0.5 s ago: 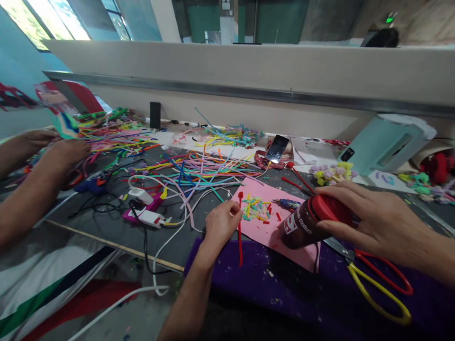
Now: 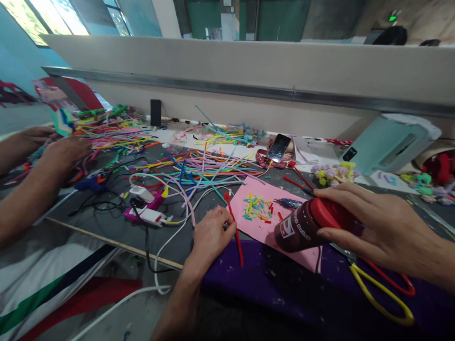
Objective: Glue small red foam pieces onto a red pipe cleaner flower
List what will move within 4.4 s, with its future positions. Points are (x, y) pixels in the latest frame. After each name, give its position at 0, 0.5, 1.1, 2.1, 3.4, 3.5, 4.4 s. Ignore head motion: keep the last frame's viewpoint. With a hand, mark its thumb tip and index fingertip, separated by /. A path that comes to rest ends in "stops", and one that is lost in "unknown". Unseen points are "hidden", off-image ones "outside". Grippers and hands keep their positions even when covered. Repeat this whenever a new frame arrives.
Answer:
dark water bottle with red lid: (307, 225) (302, 229) (300, 263) outside (310, 334) (303, 331) hidden
red pipe cleaner flower: (235, 230) (234, 212) stops
left hand: (233, 224)/(232, 228) (226, 249)/(225, 251) (302, 301)/(290, 229) outside/(389, 320) outside/(324, 300) (290, 340)/(318, 296) unknown
right hand: (327, 232)/(317, 197) (324, 239)/(313, 200) (320, 300)/(298, 231) outside/(391, 218) (328, 257)/(293, 216) (324, 255)/(291, 216) unknown

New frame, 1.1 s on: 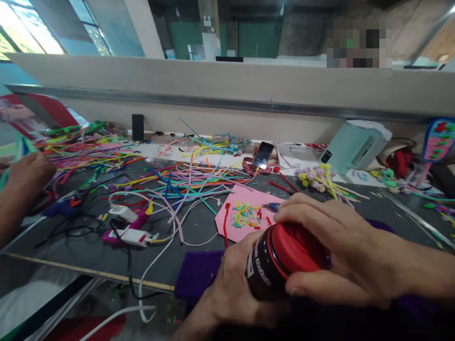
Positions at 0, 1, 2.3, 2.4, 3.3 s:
dark water bottle with red lid: (281, 263) (339, 338) (285, 327) (279, 325) hidden
left hand: (287, 301)/(272, 233) outside/(346, 300) outside/(285, 289) (265, 334)/(280, 287) unknown
right hand: (294, 295)/(274, 233) (398, 292)/(344, 213) (301, 254)/(272, 220) (299, 253)/(271, 220) unknown

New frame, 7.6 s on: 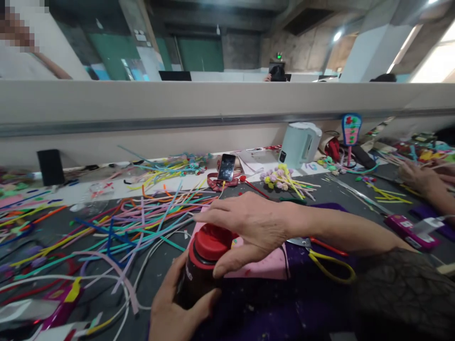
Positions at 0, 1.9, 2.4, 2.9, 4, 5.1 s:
dark water bottle with red lid: (203, 263) (268, 151) (266, 153) (272, 155) stops
red pipe cleaner flower: (196, 260) (196, 260) (196, 260) (196, 260) (207, 286) (221, 252)
right hand: (216, 277)/(202, 230) (264, 144)/(270, 140) (262, 143)/(268, 135) (260, 218)/(253, 206) (223, 291)/(218, 286) (226, 275)/(234, 279)

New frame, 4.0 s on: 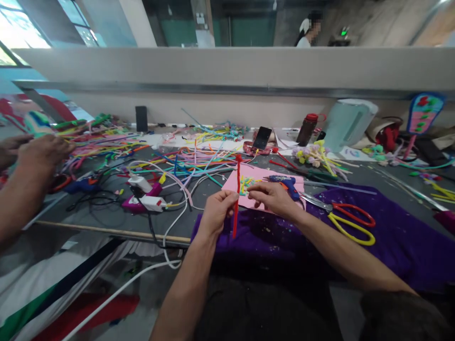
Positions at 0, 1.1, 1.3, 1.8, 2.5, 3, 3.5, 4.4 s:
red pipe cleaner flower: (237, 196) (250, 180) (251, 180) (258, 203) (260, 206) (260, 193) (240, 173) (240, 195)
left hand: (239, 195)/(237, 201) (253, 174)/(253, 178) (252, 174)/(252, 178) (260, 181)/(259, 181) (264, 184)/(265, 187) (255, 176)/(255, 178) (216, 154)/(219, 157) (252, 176)/(251, 178)
right hand: (251, 194)/(247, 195) (253, 190)/(258, 197) (254, 191)/(259, 200) (265, 180)/(265, 179) (266, 180)/(264, 180) (255, 192)/(258, 198) (262, 193)/(262, 200) (282, 223)/(282, 225)

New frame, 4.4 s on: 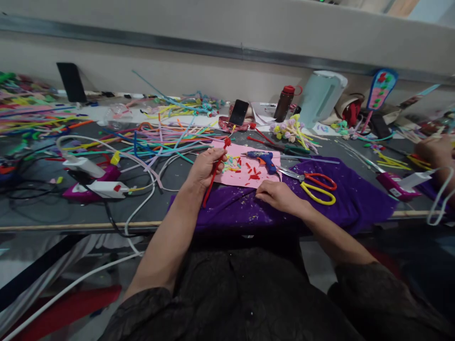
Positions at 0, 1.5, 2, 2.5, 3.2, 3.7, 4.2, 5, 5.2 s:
red pipe cleaner flower: (215, 173) (210, 171) (210, 171) (210, 172) (212, 172) (221, 174) stops
left hand: (226, 151)/(226, 154) (221, 148)/(219, 151) (223, 151)/(221, 154) (223, 152)/(221, 155) (225, 153)/(224, 155) (235, 158)/(234, 162) (237, 157)/(237, 162) stops
right hand: (259, 196)/(258, 198) (297, 150)/(294, 148) (280, 155)/(275, 155) (250, 159)/(248, 161) (249, 166)/(248, 167) (243, 160)/(241, 155) (238, 159)/(242, 154) (241, 157)/(243, 161) (242, 156)/(243, 161)

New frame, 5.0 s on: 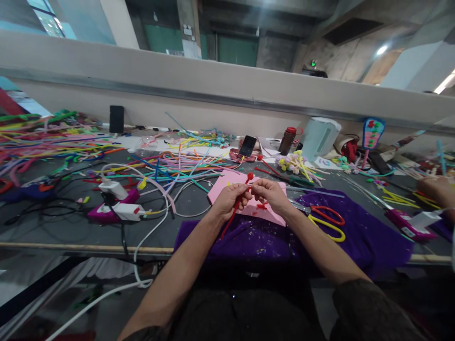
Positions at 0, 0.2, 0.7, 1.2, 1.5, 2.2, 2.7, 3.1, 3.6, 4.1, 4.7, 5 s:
blue hot glue gun: (273, 188) (273, 188) (273, 188) (273, 188) (273, 188) (273, 188) (273, 188) (273, 188) (273, 188) (274, 189) (284, 177) (290, 170)
right hand: (253, 188)/(254, 191) (254, 186)/(254, 191) (254, 188)/(253, 192) (257, 186)/(255, 189) (252, 190)/(251, 189) (256, 194)/(253, 193) (255, 192)/(255, 194) (257, 189)/(256, 193) (283, 172)/(280, 175) (272, 194)/(279, 196) (284, 181)/(283, 180) (286, 181)/(283, 173)

